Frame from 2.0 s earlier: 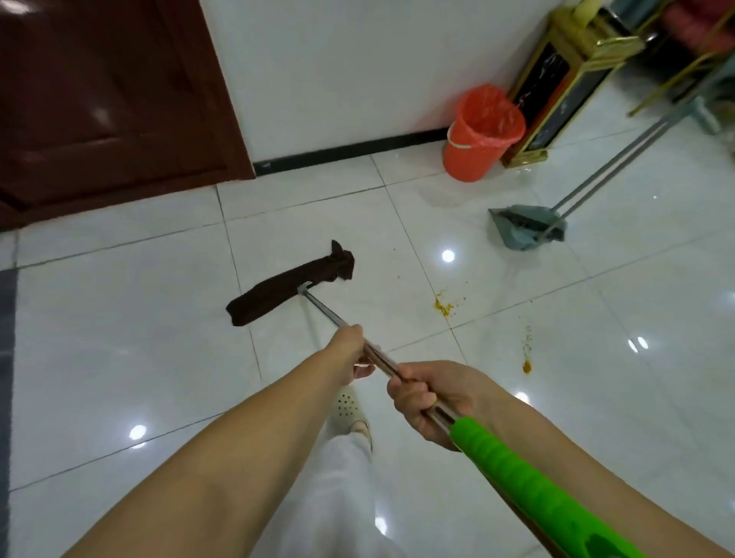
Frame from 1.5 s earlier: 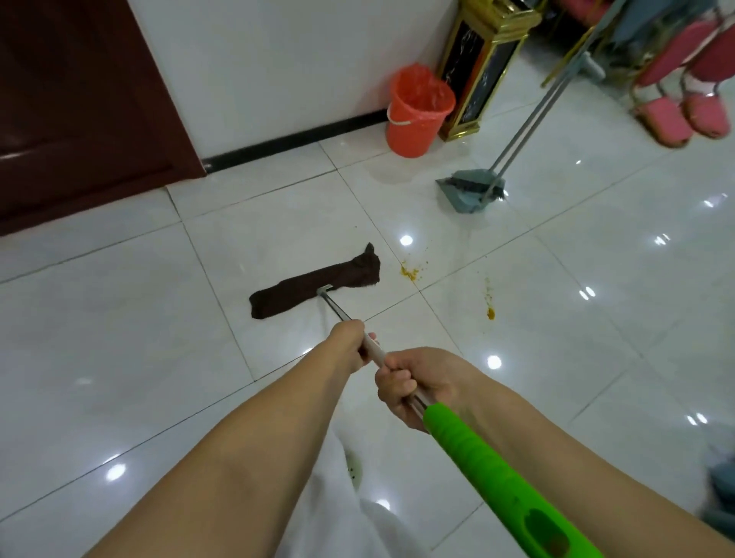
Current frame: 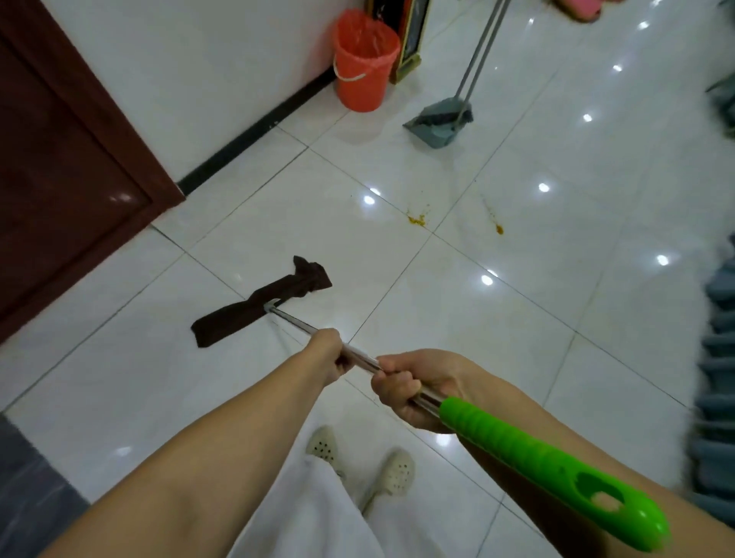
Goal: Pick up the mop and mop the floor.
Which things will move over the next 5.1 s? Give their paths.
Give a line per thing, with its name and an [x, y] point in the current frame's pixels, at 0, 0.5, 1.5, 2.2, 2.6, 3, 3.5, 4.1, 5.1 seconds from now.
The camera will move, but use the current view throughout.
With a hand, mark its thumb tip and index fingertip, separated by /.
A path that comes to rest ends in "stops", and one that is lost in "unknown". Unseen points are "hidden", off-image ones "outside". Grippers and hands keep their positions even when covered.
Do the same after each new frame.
mop with green grip and brown cloth: [354, 356] [434, 388] [306, 393] [124, 308] [26, 401] outside outside [105, 194] [221, 109]
left hand: [339, 343]/[346, 344] [420, 367]/[426, 372] [313, 365]/[321, 377] [162, 302]/[138, 313] [88, 390]/[75, 396] outside/[9, 466] [36, 336]/[70, 341] [149, 208]/[161, 214] [243, 128]/[253, 133]
right hand: [377, 370]/[381, 374] [464, 422]/[469, 424] [302, 422]/[299, 416] [96, 317]/[79, 320] outside outside outside [42, 169]/[58, 161] [191, 75]/[200, 71]

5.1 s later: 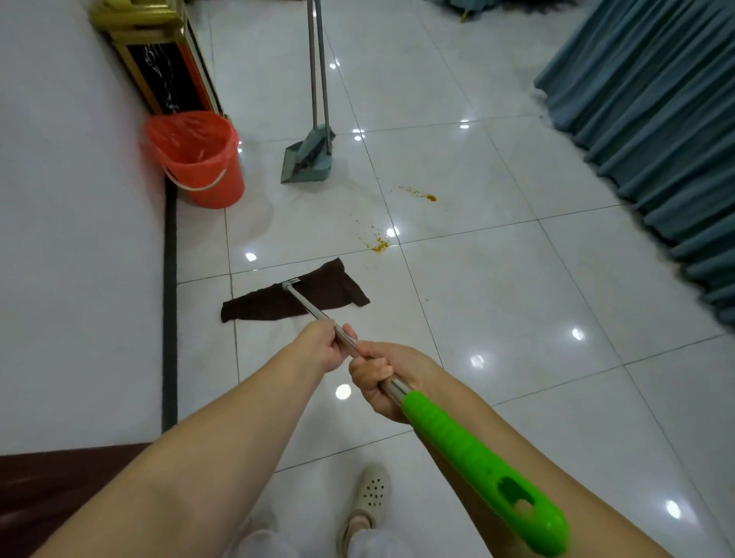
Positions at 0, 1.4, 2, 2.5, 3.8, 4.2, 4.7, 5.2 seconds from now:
mop with green grip and brown cloth: [342, 337] [287, 388] [326, 285] [273, 178] [269, 242] [276, 285] [331, 252] [373, 165]
left hand: [335, 328]/[342, 323] [306, 370]/[307, 380] [328, 283]/[334, 288] [289, 192]/[291, 195] [294, 260]/[293, 260] [310, 307]/[307, 311] [349, 260]/[347, 259] [381, 176]/[381, 172]
right hand: [354, 344]/[347, 330] [286, 400]/[273, 401] [341, 280]/[336, 271] [277, 153]/[263, 145] [244, 230]/[236, 223] [239, 263]/[237, 255] [311, 250]/[321, 248] [364, 156]/[371, 155]

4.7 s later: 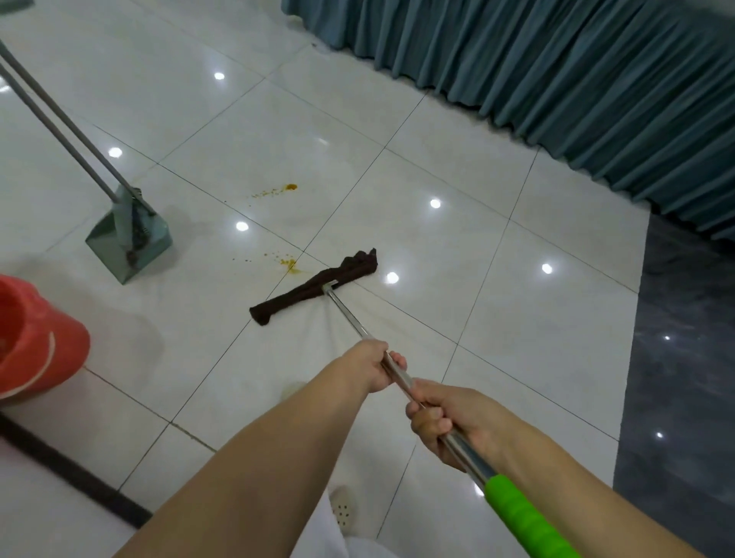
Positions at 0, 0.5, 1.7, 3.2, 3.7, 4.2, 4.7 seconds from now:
mop with green grip and brown cloth: [390, 366] [317, 235] [436, 321] outside [650, 535] [600, 403] [593, 384]
left hand: [387, 347]/[392, 351] [316, 233]/[319, 232] [413, 310]/[421, 312] [572, 546]/[590, 556] [589, 482]/[609, 496] [569, 379]/[578, 383] [547, 365]/[556, 365]
right hand: [407, 397]/[405, 382] [324, 242]/[323, 233] [462, 337]/[479, 334] outside outside [669, 439]/[624, 419] [651, 416]/[660, 419]

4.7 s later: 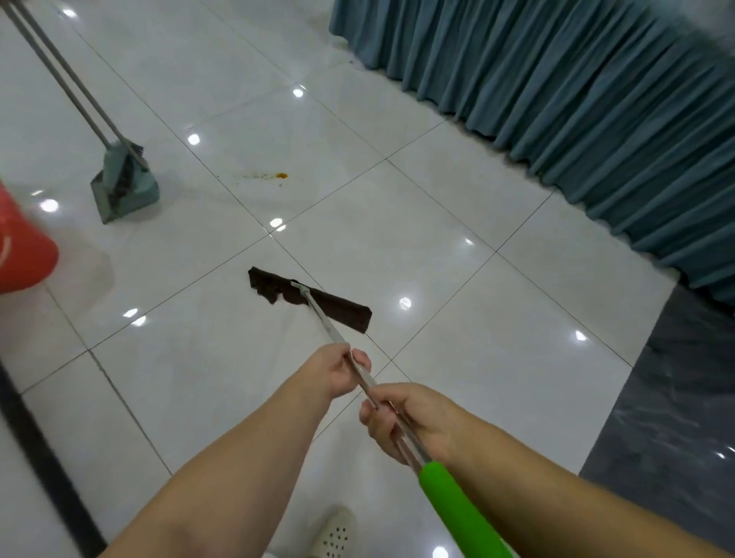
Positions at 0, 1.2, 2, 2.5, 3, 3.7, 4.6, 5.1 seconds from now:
mop with green grip and brown cloth: [356, 367] [281, 142] [286, 58] [256, 23] [253, 9] [360, 31] [284, 14] [274, 3]
left hand: [351, 351]/[354, 350] [283, 155]/[289, 157] [282, 75]/[285, 67] [256, 46]/[258, 38] [253, 36]/[255, 28] [351, 62]/[357, 60] [278, 40]/[286, 37] [271, 29]/[279, 29]
right hand: [362, 401]/[366, 406] [280, 132]/[277, 127] [295, 41]/[293, 46] [263, 4]/[258, 6] outside outside outside outside

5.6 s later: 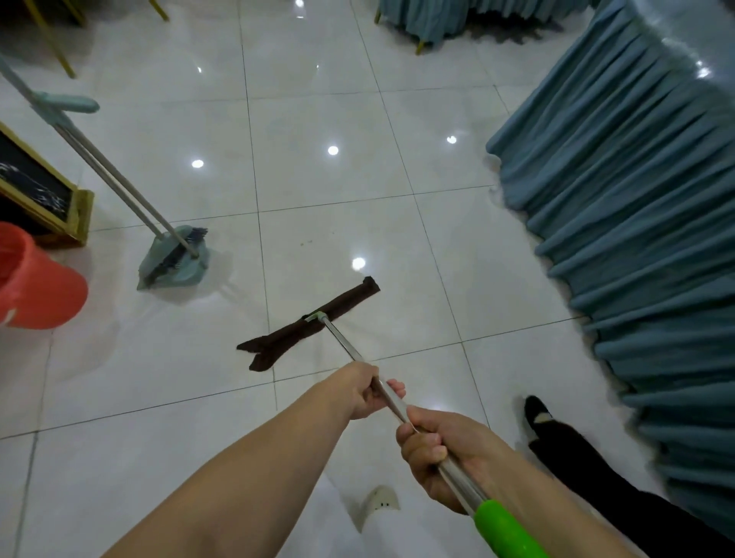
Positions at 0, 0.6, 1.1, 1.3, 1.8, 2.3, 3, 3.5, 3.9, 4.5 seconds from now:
mop with green grip and brown cloth: [384, 389] [525, 536] [487, 485] [469, 448] [415, 290] [387, 174] [368, 94] [339, 120] [292, 183] [160, 286]
left hand: [377, 372]/[389, 383] [493, 483]/[512, 502] [460, 447]/[473, 464] [448, 419]/[455, 426] [404, 286]/[410, 291] [373, 183]/[381, 190] [352, 117]/[360, 110] [323, 144]/[331, 132] [278, 201]/[284, 197] [165, 300]/[163, 287]
right hand: [402, 416]/[409, 426] outside [523, 524]/[520, 501] [504, 482]/[497, 458] [431, 294]/[439, 287] [403, 161]/[412, 151] [391, 67]/[391, 62] [362, 89]/[359, 92] [310, 150]/[306, 155] [162, 266]/[160, 262]

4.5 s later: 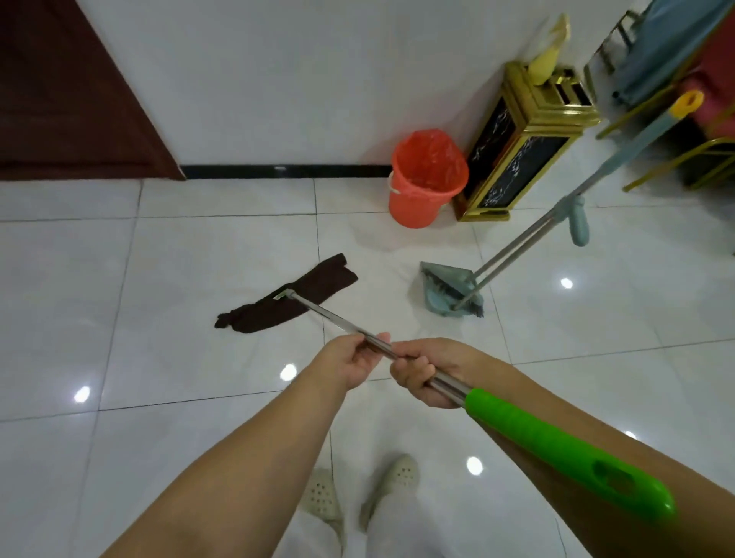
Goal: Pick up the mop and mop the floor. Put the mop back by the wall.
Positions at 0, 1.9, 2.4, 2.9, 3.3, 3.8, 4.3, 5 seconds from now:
mop with green grip and brown cloth: [374, 342] outside outside outside outside outside outside hidden
left hand: [367, 338]/[379, 337] outside outside outside outside outside outside [312, 52]/[315, 40]
right hand: [389, 351]/[389, 353] outside outside outside outside outside outside [362, 134]/[368, 125]

